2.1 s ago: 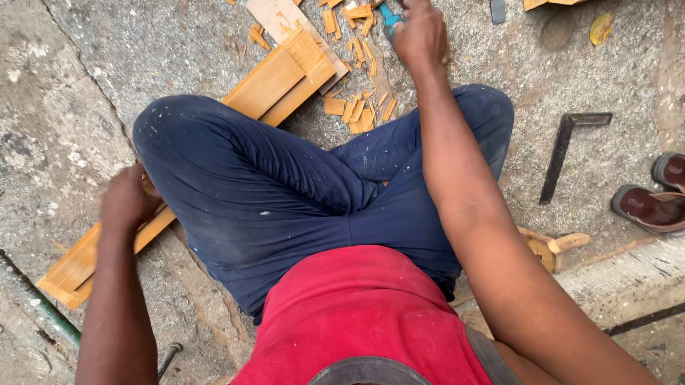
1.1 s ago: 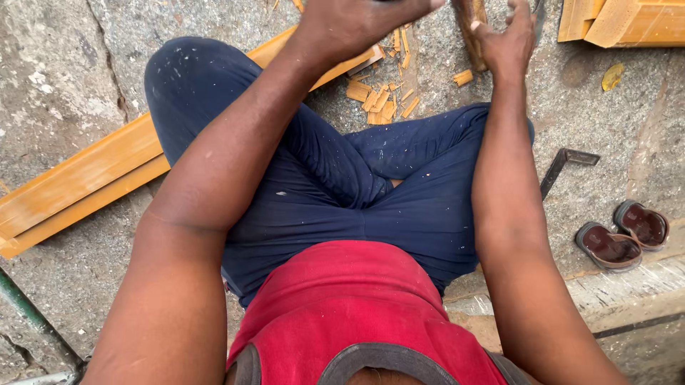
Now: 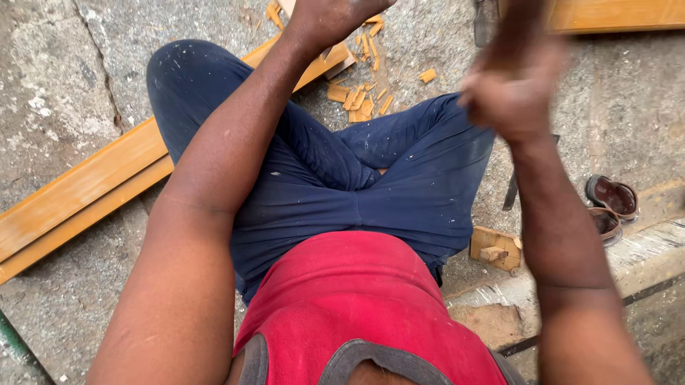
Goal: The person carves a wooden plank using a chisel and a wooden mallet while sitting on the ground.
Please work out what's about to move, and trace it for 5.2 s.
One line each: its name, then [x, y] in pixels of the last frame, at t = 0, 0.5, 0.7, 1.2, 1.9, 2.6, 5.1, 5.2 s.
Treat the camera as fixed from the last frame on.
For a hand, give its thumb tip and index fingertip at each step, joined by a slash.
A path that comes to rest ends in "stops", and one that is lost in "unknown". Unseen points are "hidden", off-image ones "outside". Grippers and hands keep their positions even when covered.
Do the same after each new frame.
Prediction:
wood-handled chisel with teal blade: outside outside outside outside outside outside [325, 4] [337, 5]
wooden club mallet: [516, 37] [573, 57] [607, 56] [505, 24] [478, 44] [621, 33] [390, 49] [412, 49]
right hand: [482, 77]/[483, 55] [519, 104]/[530, 53] [544, 104]/[577, 42] [475, 82]/[483, 31] [452, 111]/[458, 79] [506, 78]/[530, 47] [429, 121]/[433, 79] [433, 127]/[430, 96]

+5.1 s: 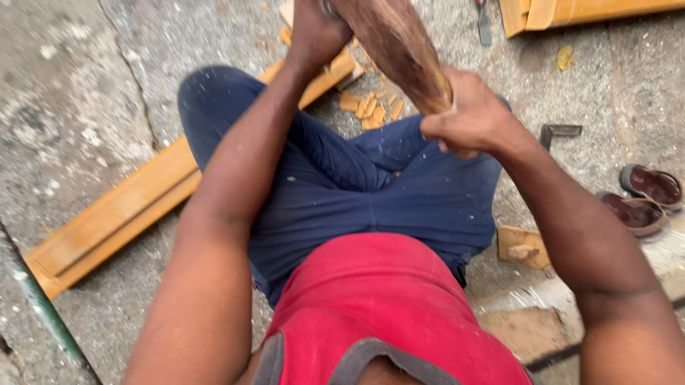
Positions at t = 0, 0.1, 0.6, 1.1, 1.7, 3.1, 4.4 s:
wood-handled chisel with teal blade: [330, 10] [341, 9] hidden hidden [379, 61] [369, 93] [381, 50]
wooden club mallet: [394, 45] [415, 44] [375, 11] [381, 34] [492, 85] [466, 97] [580, 32]
left hand: [374, 6]/outside [369, 7]/outside [375, 11]/outside [375, 14]/[363, 1] [412, 63]/[389, 61] [432, 118]/[426, 91] [409, 49]/[399, 38]
right hand: [435, 112]/[436, 71] [440, 118]/[435, 88] [433, 109]/[434, 81] [428, 130]/[438, 102] [485, 156]/[492, 152] [482, 152]/[482, 153] [510, 133]/[519, 118]

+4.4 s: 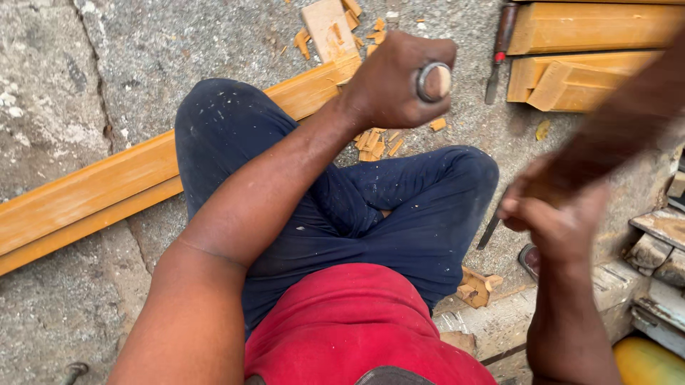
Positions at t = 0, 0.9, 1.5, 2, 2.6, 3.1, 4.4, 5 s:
wood-handled chisel with teal blade: [420, 82] [388, 70] [406, 131] [390, 115] [391, 110] [386, 102] [371, 90] [393, 76]
wooden club mallet: [610, 128] [494, 103] [493, 157] [488, 154] [486, 152] [428, 114] [419, 103] [453, 166]
left hand: [449, 91]/[442, 76] [417, 85]/[404, 63] [447, 154]/[435, 147] [436, 137]/[424, 128] [437, 129]/[421, 123] [426, 109]/[429, 79] [405, 101]/[397, 86] [406, 95]/[402, 48]
right hand: [517, 198]/[529, 185] [465, 203]/[484, 182] [466, 210]/[466, 199] [470, 204]/[464, 194] [467, 207]/[464, 195] [451, 216]/[463, 189] [419, 214]/[427, 187] [434, 215]/[436, 207]

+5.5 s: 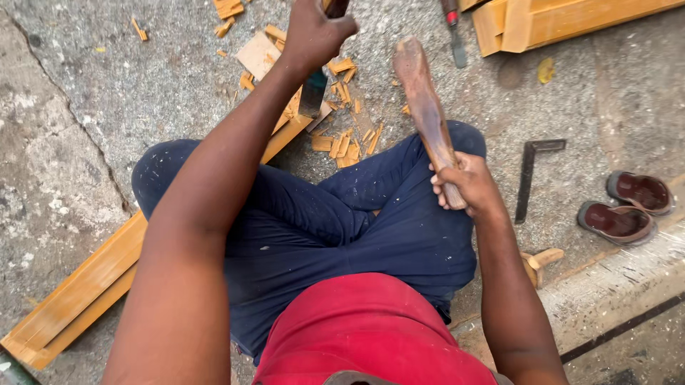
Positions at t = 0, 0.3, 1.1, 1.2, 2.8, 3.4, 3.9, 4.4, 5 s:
wood-handled chisel with teal blade: [321, 62] [315, 89] hidden hidden hidden hidden [291, 47] [281, 70] [259, 98]
wooden club mallet: [428, 118] [423, 127] [419, 138] [424, 137] [494, 110] [454, 111] [439, 115] [460, 130] [308, 104]
left hand: [352, 25]/[334, 20] [374, 46]/[362, 53] unknown
right hand: [437, 175]/[433, 167] [440, 184]/[431, 178] [435, 190]/[425, 181] [438, 188]/[429, 178] [488, 123]/[478, 113] [450, 141]/[441, 128] [436, 166]/[429, 147] [446, 202]/[441, 158] [383, 206]/[390, 168]

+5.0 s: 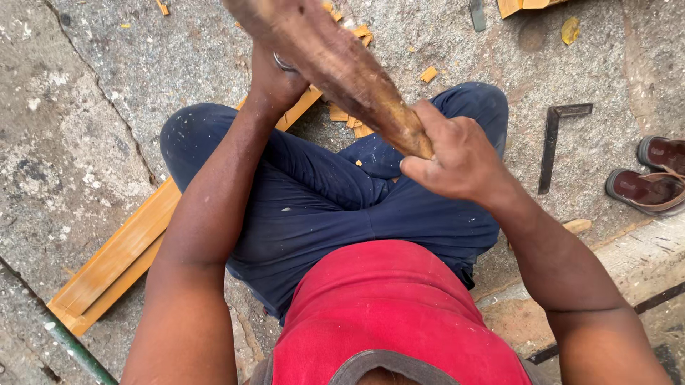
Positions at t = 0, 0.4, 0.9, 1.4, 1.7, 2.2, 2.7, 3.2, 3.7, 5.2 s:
wood-handled chisel with teal blade: [285, 62] [253, 24] [213, 73] [255, 78] [245, 69] [246, 74] [244, 64] [251, 56] [245, 52] hidden
wooden club mallet: [332, 62] [469, 102] [470, 91] [470, 91] [469, 93] [469, 91] [481, 54] [197, 35] [232, 19] [251, 25]
left hand: [326, 53]/[317, 35] [284, 16]/outside [238, 38]/[230, 53] [251, 56]/[243, 63] [225, 42]/[215, 53] [232, 53]/[225, 62] [222, 43]/[217, 50] [221, 34]/[218, 40] [223, 25]/[213, 22] [229, 10]/outside
right hand: [410, 162]/[415, 123] [473, 166]/[473, 152] [476, 156]/[468, 143] [478, 151]/[469, 140] [478, 150]/[469, 139] [478, 149]/[469, 139] [466, 114]/[469, 65] [332, 70]/[312, 19] [368, 51]/outside [384, 69]/[366, 8]

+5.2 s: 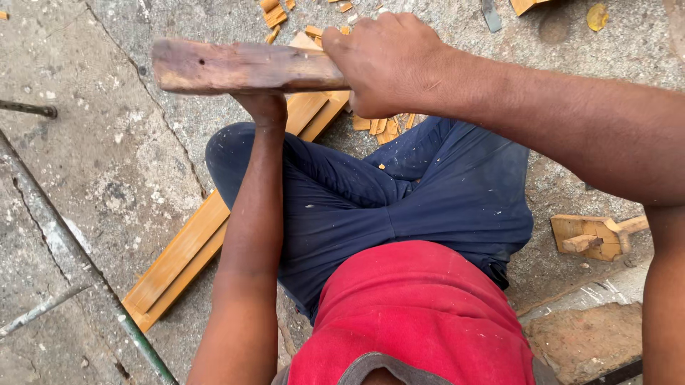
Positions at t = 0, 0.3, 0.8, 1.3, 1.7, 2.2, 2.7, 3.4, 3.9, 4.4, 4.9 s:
wood-handled chisel with teal blade: hidden [276, 79] [277, 76] [280, 74] [283, 72] [286, 71] [257, 81] [276, 64] [301, 56] [314, 93] [436, 63]
wooden club mallet: [255, 67] [190, 22] [224, 8] [277, 58] [277, 60] [296, 16] [277, 34] [450, 74] [535, 136] [536, 137] hidden
left hand: [263, 62]/[250, 52] [266, 62]/[268, 62] [264, 60]/[261, 59] [275, 61]/[248, 54] [276, 55]/[263, 52] [274, 47]/[273, 58] [266, 59]/[257, 58] [249, 33]/[251, 48] [284, 30]/[281, 42] [345, 80]/[334, 88] [407, 78]/[385, 17]
right hand: [371, 88]/[349, 40] [355, 80]/[344, 29] [373, 82]/[358, 21] [384, 99]/[372, 60] [374, 107]/[371, 60] [397, 90]/[392, 40] [394, 112]/[392, 71] [467, 157]/[474, 140] [526, 194]/[540, 180] [528, 147]/[540, 134] [448, 93]/[456, 59]

